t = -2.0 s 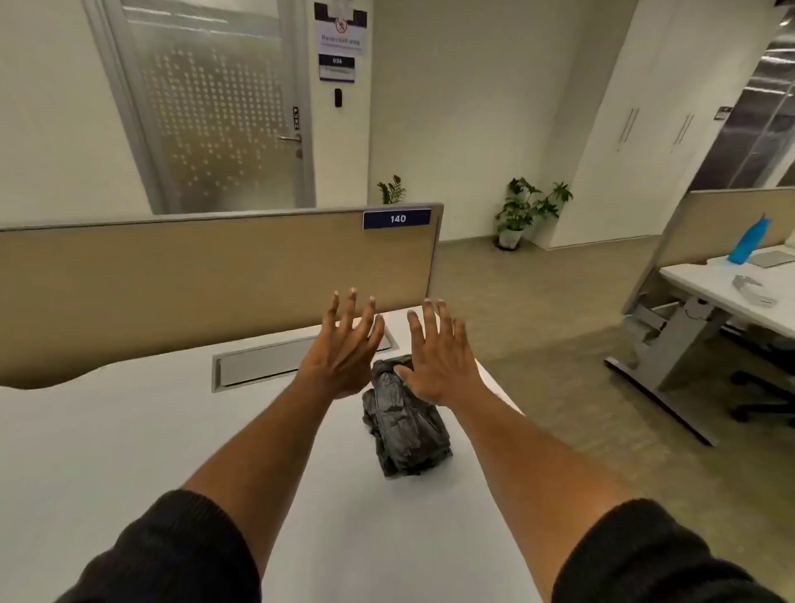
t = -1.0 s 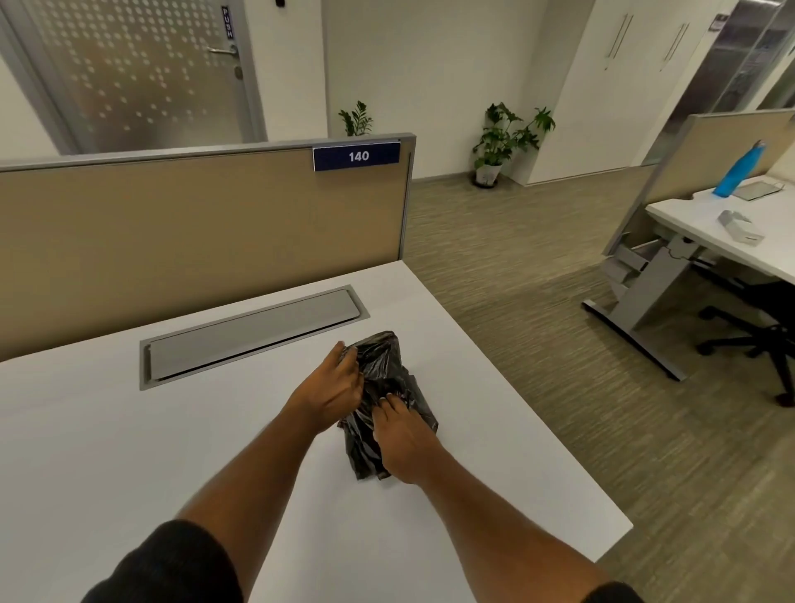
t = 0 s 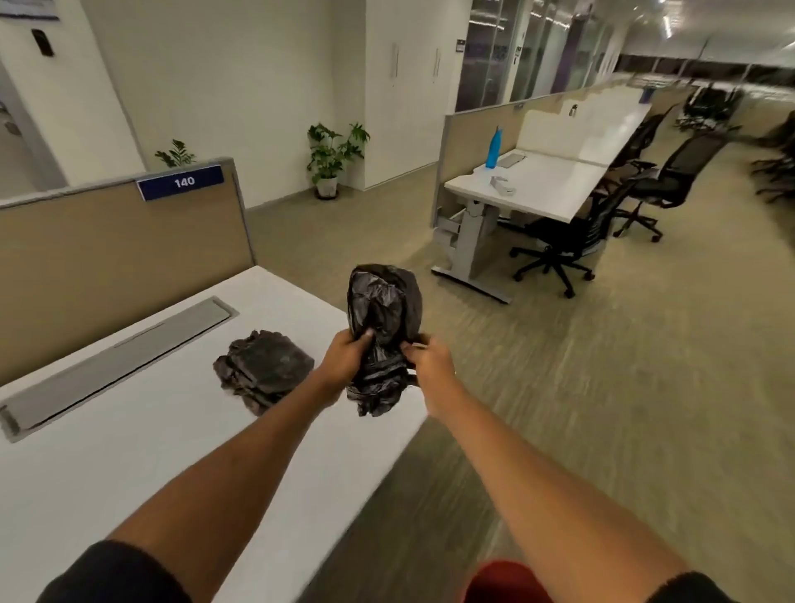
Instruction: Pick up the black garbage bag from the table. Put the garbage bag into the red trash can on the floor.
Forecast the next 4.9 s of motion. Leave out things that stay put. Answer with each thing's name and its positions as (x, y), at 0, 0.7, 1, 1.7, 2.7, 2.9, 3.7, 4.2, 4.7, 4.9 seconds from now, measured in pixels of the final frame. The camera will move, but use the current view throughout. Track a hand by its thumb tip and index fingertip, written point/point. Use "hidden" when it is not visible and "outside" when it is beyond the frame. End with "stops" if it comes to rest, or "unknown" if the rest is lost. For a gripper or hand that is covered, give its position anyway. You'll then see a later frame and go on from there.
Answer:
black garbage bag: (383, 336) (546, 540) outside outside outside outside outside outside outside outside
left hand: (372, 332)/(382, 338) (505, 511)/(514, 531) (512, 569)/(515, 584) outside (520, 596)/(510, 592) (516, 577)/(509, 577) (494, 548)/(483, 555) (475, 569)/(464, 569) (477, 555)/(438, 568) (478, 565)/(481, 585)
right hand: (399, 347)/(401, 339) (595, 511)/(605, 536) (631, 570)/(621, 571) outside outside outside (546, 567)/(563, 580) outside outside outside

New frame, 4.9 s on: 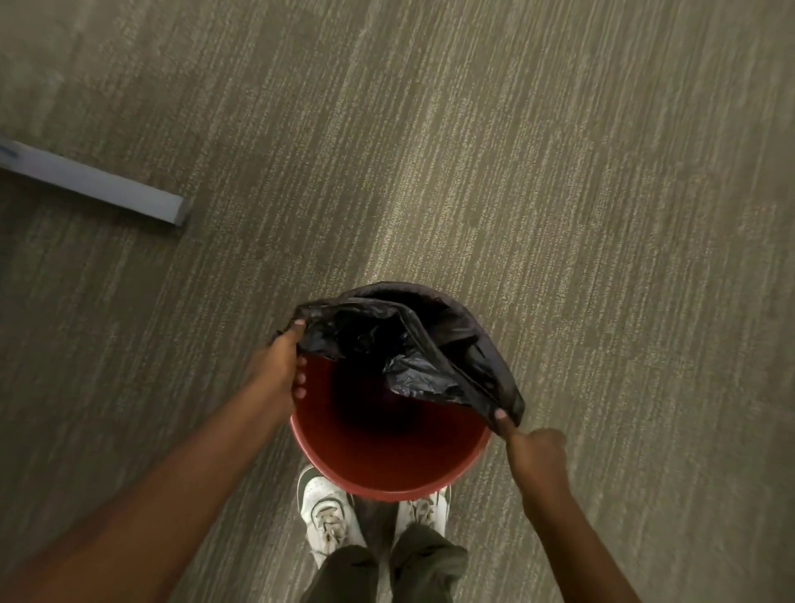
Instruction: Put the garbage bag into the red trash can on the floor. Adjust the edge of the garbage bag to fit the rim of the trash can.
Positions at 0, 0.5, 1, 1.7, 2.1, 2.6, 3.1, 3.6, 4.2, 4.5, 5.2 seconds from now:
black garbage bag: (407, 348) (412, 351) (398, 373) (386, 396) (390, 404) (389, 390) (392, 384) (397, 386) (389, 387) (399, 385) (395, 391)
left hand: (305, 321)/(313, 352) (303, 284)/(331, 330) (310, 359)/(327, 347) (269, 411)/(302, 402) (309, 480)/(313, 444) (292, 436)/(308, 418) (292, 406)/(296, 402) (301, 325)/(307, 346) (289, 319)/(296, 336) (306, 340)/(299, 340) (301, 345)/(288, 345)
right hand: (492, 413)/(537, 436) (482, 439)/(492, 450) (484, 466)/(485, 458) (496, 477)/(461, 464) (428, 526)/(431, 482) (435, 511)/(434, 473) (462, 476)/(456, 455) (506, 384)/(494, 391) (457, 369)/(444, 357) (412, 396)/(413, 387) (384, 364)/(375, 343)

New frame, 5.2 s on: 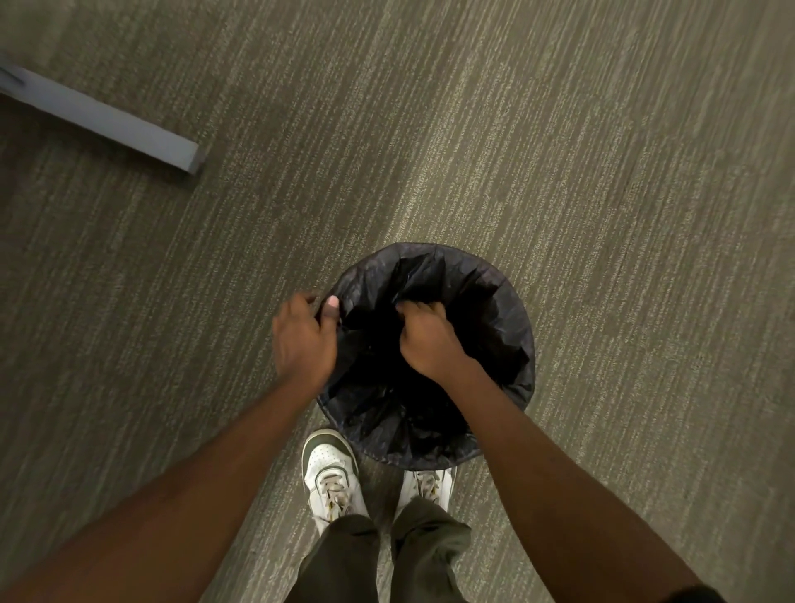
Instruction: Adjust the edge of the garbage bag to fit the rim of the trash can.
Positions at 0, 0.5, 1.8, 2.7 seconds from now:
black garbage bag: (422, 356) (422, 354) (203, 302) (121, 296)
red trash can: (425, 357) (422, 360) (130, 328) outside
left hand: (330, 299)/(313, 300) (341, 322)/(302, 306) (141, 375)/(91, 373) (68, 355)/(14, 370)
right hand: (412, 328)/(402, 306) (500, 357)/(500, 329) (277, 244)/(277, 219) (169, 226)/(163, 180)

